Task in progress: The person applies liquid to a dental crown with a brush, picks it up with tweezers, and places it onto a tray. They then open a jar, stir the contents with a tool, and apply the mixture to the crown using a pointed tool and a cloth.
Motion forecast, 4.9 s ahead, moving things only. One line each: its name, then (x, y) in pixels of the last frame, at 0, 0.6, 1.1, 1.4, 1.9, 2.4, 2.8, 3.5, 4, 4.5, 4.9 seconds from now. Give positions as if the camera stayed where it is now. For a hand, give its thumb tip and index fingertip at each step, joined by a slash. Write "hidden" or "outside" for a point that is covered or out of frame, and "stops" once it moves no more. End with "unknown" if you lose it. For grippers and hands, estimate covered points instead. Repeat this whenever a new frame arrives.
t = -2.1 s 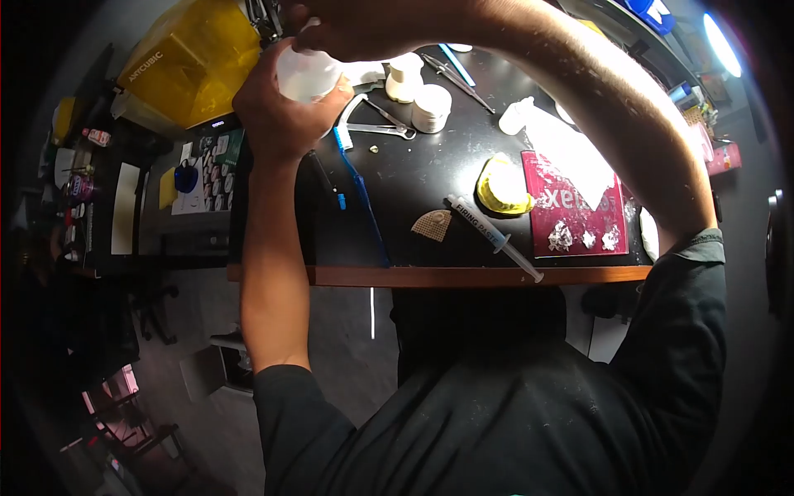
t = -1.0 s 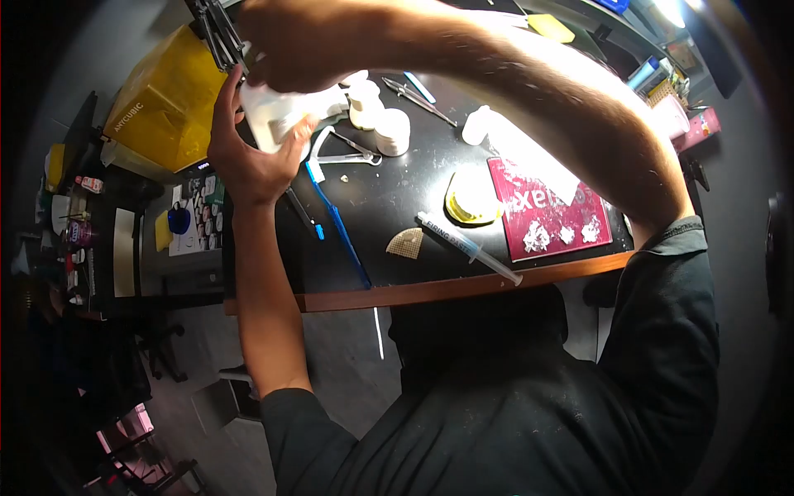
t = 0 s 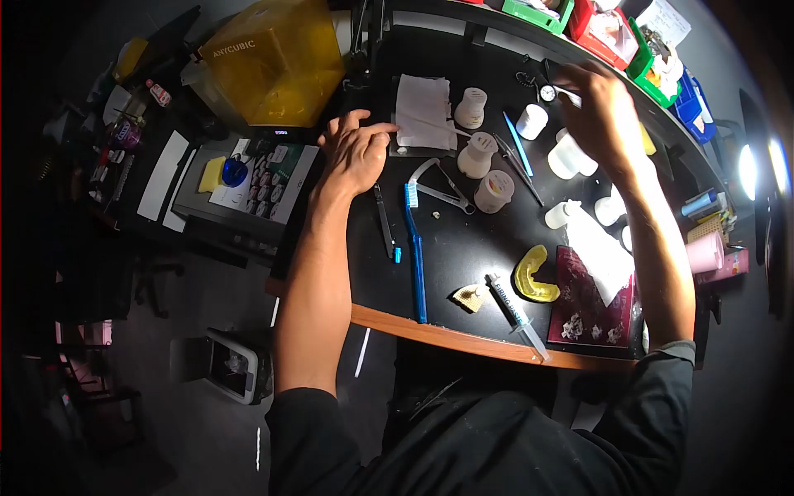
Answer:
white double-ended pointed tool: (462, 133) (451, 122) (439, 109) (503, 114) (664, 380) (658, 383) (664, 383) (667, 384) (668, 381) (667, 358) (665, 357)
left hand: (379, 136)/(392, 129) (382, 137)/(393, 128) (388, 106)/(392, 102) (385, 117)/(385, 113) (415, 210)/(366, 184) (432, 217)/(438, 203) (471, 221)/(473, 215) (654, 227)/(668, 216) (653, 218)/(676, 205) (515, 194)/(522, 156) (369, 258)/(356, 239)
right hand: (563, 95)/(560, 79) (450, 117)/(443, 110) (457, 102)/(466, 105) (537, 133)/(535, 126) (677, 379)/(670, 359) (661, 397)/(665, 368) (668, 391)/(673, 369) (673, 395)/(673, 384) (670, 391)/(673, 384) (672, 364)/(677, 362) (666, 360)/(677, 356)

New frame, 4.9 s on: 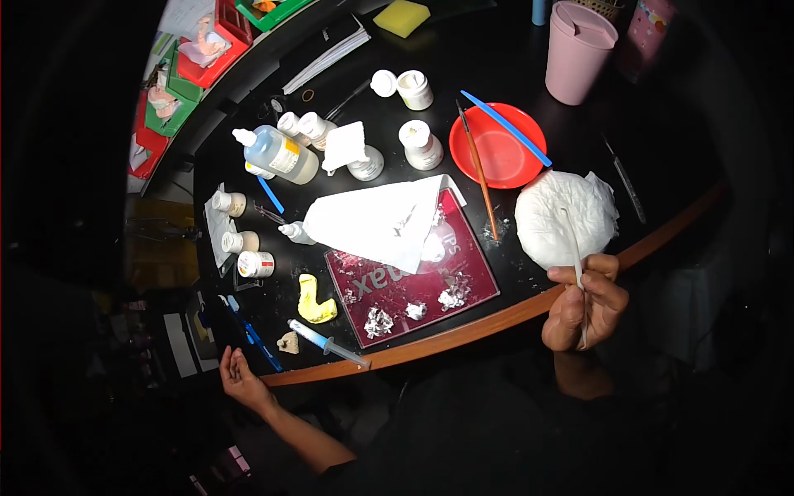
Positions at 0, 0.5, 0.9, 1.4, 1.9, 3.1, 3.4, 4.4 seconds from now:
white double-ended pointed tool: (579, 275) (564, 283) (566, 287) (564, 283) (353, 360) (237, 352) (218, 347) (267, 388)
beige honeycomb tray with dental crown: (288, 342) (288, 342) (288, 342) (288, 342) (288, 342) (282, 347) (247, 366) (245, 374)
left hand: (236, 352)/(227, 346) (235, 353)/(232, 349) (364, 260)/(353, 245) (257, 360)/(261, 360) (233, 376)/(238, 373) (285, 358)/(255, 336) (253, 375)/(219, 358) (248, 380)/(218, 366)
right hand: (569, 289)/(584, 278) (562, 306)/(571, 292) (563, 303)/(573, 291) (565, 305)/(568, 275) (379, 398)/(354, 339) (234, 358)/(234, 337) (212, 351)/(215, 334) (268, 378)/(251, 369)

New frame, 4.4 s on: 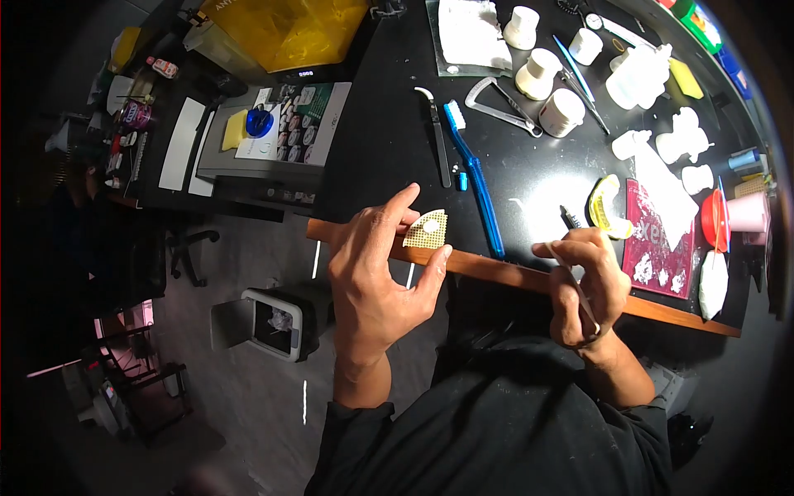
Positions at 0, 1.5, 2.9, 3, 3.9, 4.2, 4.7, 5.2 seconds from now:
white double-ended pointed tool: (573, 285) (482, 94) (704, 262) (718, 270) (710, 259) stops
beige honeycomb tray with dental crown: (427, 231) (413, 187) (588, 199) (625, 203) (660, 204) stops
left hand: (434, 245)/(417, 187) (424, 195)/(399, 147) (608, 224)/(613, 170) (640, 228)/(648, 177) (671, 230)/(682, 188) stops
right hand: (563, 268)/(557, 240) (469, 92)/(475, 83) (692, 244)/(695, 221) (704, 252)/(712, 238) (693, 233)/(707, 233) stops

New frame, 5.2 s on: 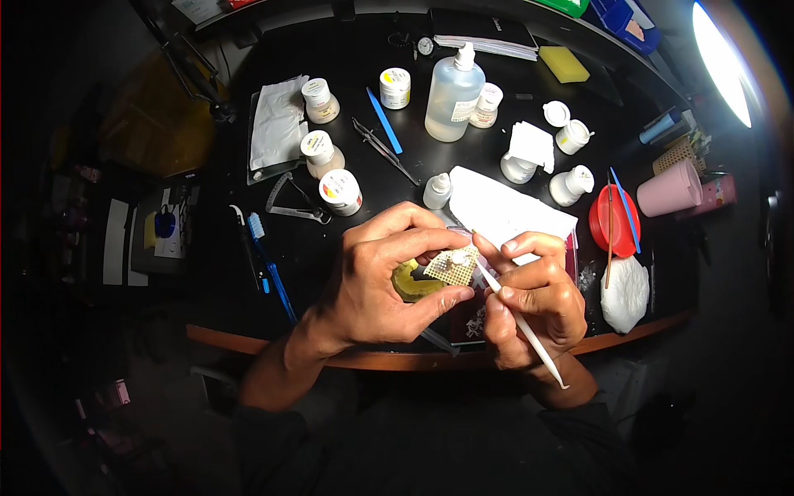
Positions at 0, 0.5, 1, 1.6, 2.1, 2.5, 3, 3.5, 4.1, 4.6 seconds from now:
white double-ended pointed tool: (520, 321) (519, 322) (518, 323) (525, 329) (520, 330) (521, 329) (520, 330) (526, 325) (557, 309) (516, 345)
beige honeycomb tray with dental crown: (453, 267) (452, 267) (452, 266) (456, 269) (455, 270) (455, 270) (455, 270) (456, 270) (438, 263) (434, 258)
right hand: (488, 292)/(504, 296) (487, 293)/(500, 296) (485, 293)/(501, 297) (494, 305)/(510, 304) (487, 307)/(502, 309) (485, 307)/(503, 308) (486, 305)/(503, 308) (495, 304)/(512, 301) (529, 278)/(542, 272) (481, 322)/(495, 319)

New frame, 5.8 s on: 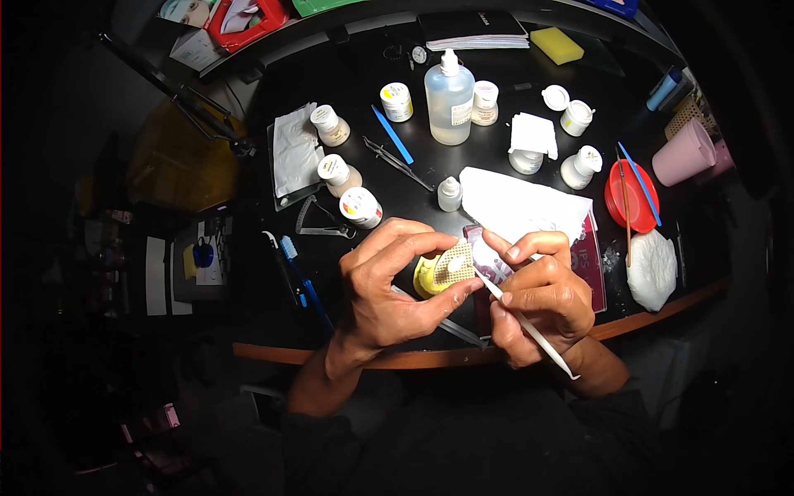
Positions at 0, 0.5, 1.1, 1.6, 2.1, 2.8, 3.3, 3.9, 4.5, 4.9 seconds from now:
white double-ended pointed tool: (526, 324) (523, 325) (522, 327) (520, 327) (520, 326) (520, 325) (521, 325) (526, 312) (536, 300) (601, 263)
beige honeycomb tray with dental crown: (454, 264) (457, 269) (458, 269) (458, 270) (457, 270) (457, 270) (457, 271) (458, 272) (439, 261) (361, 223)
left hand: (469, 283)/(452, 241) (471, 285)/(457, 246) (469, 286)/(458, 247) (469, 287)/(457, 248) (471, 288)/(457, 248) (470, 288)/(458, 248) (472, 288)/(458, 248) (474, 293)/(458, 248) (456, 283)/(435, 237) (385, 231)/(354, 204)
right hand: (495, 302)/(504, 299) (490, 302)/(504, 305) (490, 302)/(508, 306) (487, 303)/(503, 304) (488, 301)/(505, 305) (489, 302)/(504, 305) (491, 301)/(506, 304) (496, 290)/(510, 292) (509, 282)/(524, 276) (607, 246)/(598, 215)

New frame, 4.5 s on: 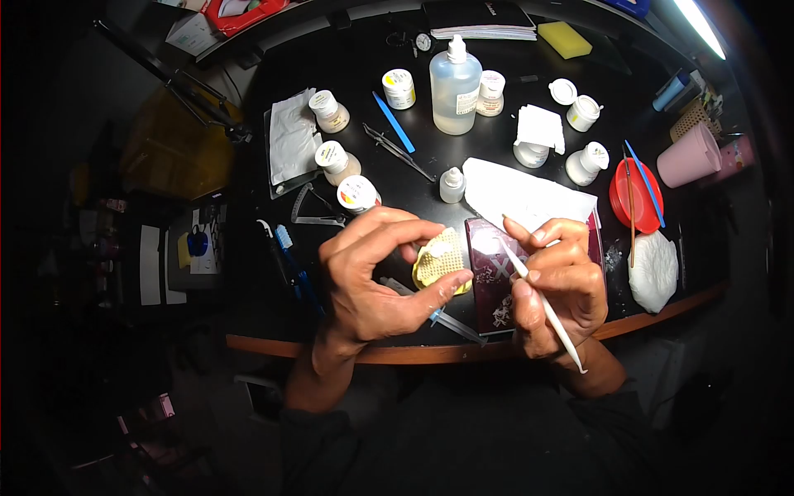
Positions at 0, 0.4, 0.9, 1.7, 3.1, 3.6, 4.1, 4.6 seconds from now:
white double-ended pointed tool: (542, 300) (610, 264) (607, 254) (579, 229) (572, 243) (547, 261) (537, 269) (540, 267)
beige honeycomb tray with dental crown: (442, 255) (361, 214) (402, 227) (426, 244) (441, 257) (445, 252) stops
small white tissue piece: hidden (548, 229) (560, 227) (550, 213) (534, 276) (492, 282) (474, 292) (494, 271)
left hand: (458, 278)/(438, 231) (386, 222)/(353, 193) (423, 239)/(397, 206) (443, 262)/(425, 221) (463, 276)/(444, 236) (463, 274)/(446, 233) (461, 268)/(446, 228) (461, 265)/(444, 228)
right hand: (515, 280)/(532, 275) (618, 248)/(609, 215) (583, 231)/(593, 224) (570, 201)/(576, 196) (532, 241)/(525, 228) (497, 267)/(502, 244) (484, 276)/(493, 255) (481, 270)/(497, 252)

